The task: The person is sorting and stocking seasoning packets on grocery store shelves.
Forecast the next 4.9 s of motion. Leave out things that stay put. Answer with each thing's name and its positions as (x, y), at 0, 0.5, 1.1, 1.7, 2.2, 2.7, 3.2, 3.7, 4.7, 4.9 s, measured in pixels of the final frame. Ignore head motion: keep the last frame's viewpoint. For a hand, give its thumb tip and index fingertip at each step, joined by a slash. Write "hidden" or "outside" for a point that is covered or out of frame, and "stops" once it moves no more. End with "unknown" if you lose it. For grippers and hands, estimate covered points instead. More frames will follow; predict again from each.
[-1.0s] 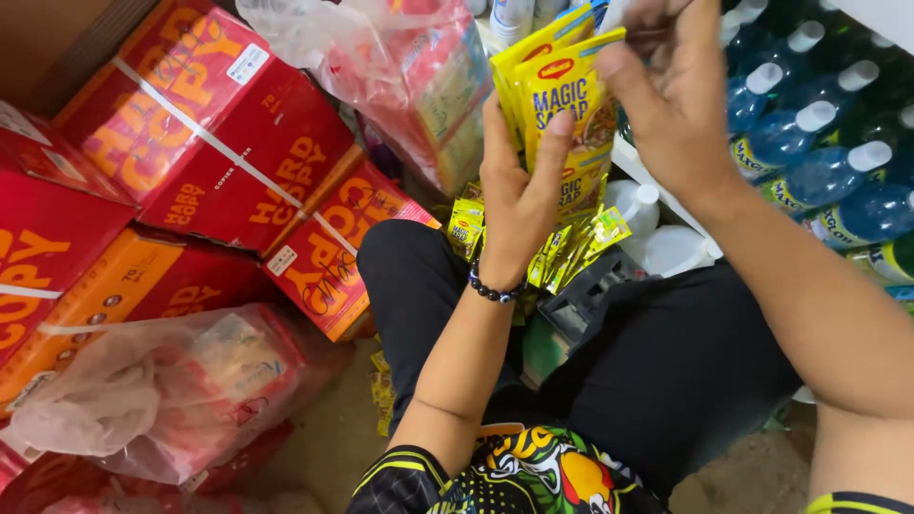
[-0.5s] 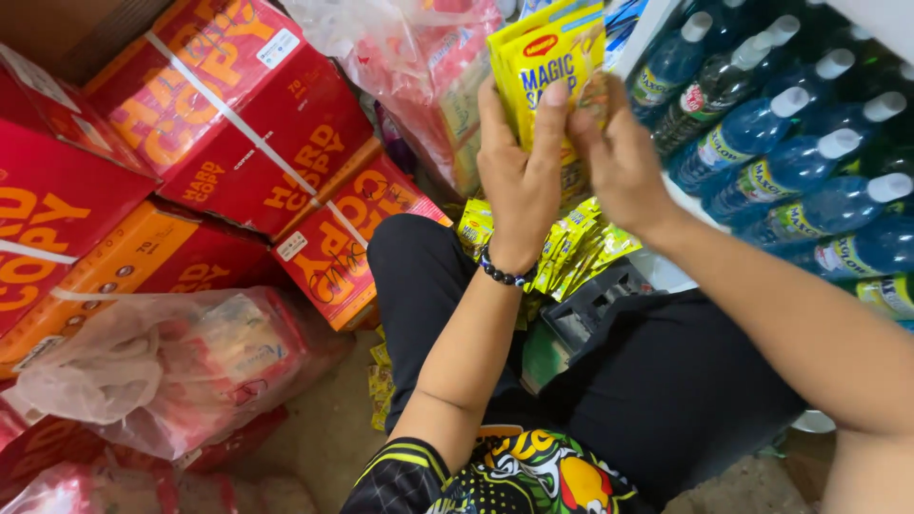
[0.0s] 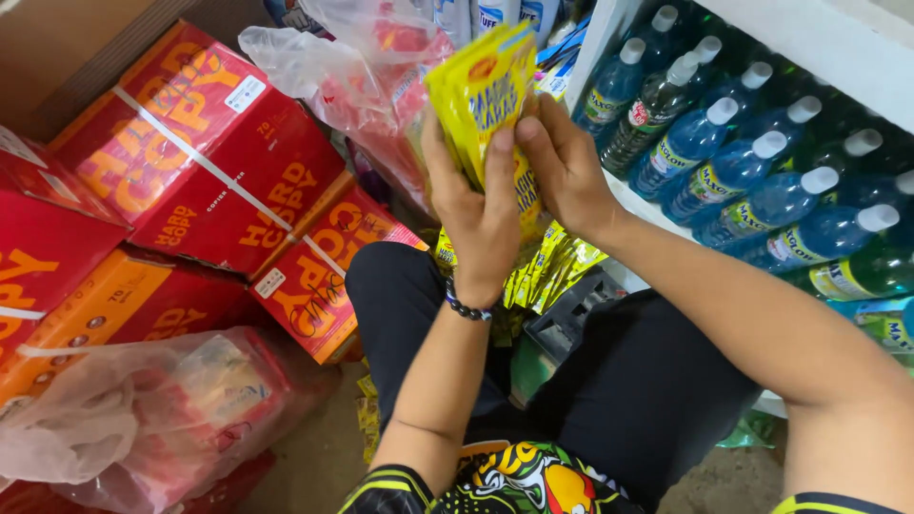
bunch of yellow Magic Sarap seasoning packet strips: (490, 121) (318, 126) (506, 165) (540, 179) (514, 150) (447, 133) (493, 184) (535, 166) (528, 159) (582, 119)
left hand: (493, 133)/(442, 96) (136, 29)/(51, 24) (465, 157)/(427, 121) (490, 164)/(477, 128) (513, 142)/(476, 108) (391, 110)/(385, 90) (370, 129)/(335, 121) (498, 146)/(495, 122) (487, 126)/(525, 112) (551, 78)/(569, 52)
right hand: (522, 124)/(514, 120) (530, 261)/(503, 225) (627, 207)/(623, 169) (555, 109)/(546, 106) (529, 106)/(539, 64) (526, 201)/(513, 141) (684, 244)/(674, 159) (571, 154)/(577, 88) (545, 133)/(572, 65) (621, 90)/(652, 23)

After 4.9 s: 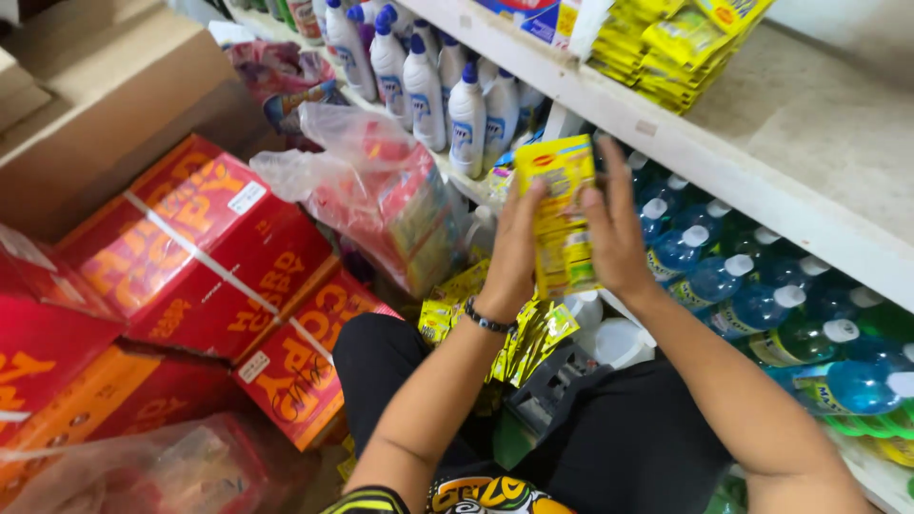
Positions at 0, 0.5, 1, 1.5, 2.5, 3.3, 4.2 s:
bunch of yellow Magic Sarap seasoning packet strips: (560, 214) (759, 137) (867, 69) (840, 55) (828, 52) stops
left hand: (532, 184)/(545, 163) (758, 90)/(761, 79) (862, 49)/(851, 45) (832, 66)/(817, 36) (819, 106)/(824, 46) (823, 138)/(810, 116) (826, 109)/(828, 59)
right hand: (589, 192)/(608, 143) (789, 136)/(808, 93) (894, 55)/outside (858, 62)/(873, 35) (832, 96)/(839, 50) (875, 39)/(867, 33) (895, 24)/(857, 34)

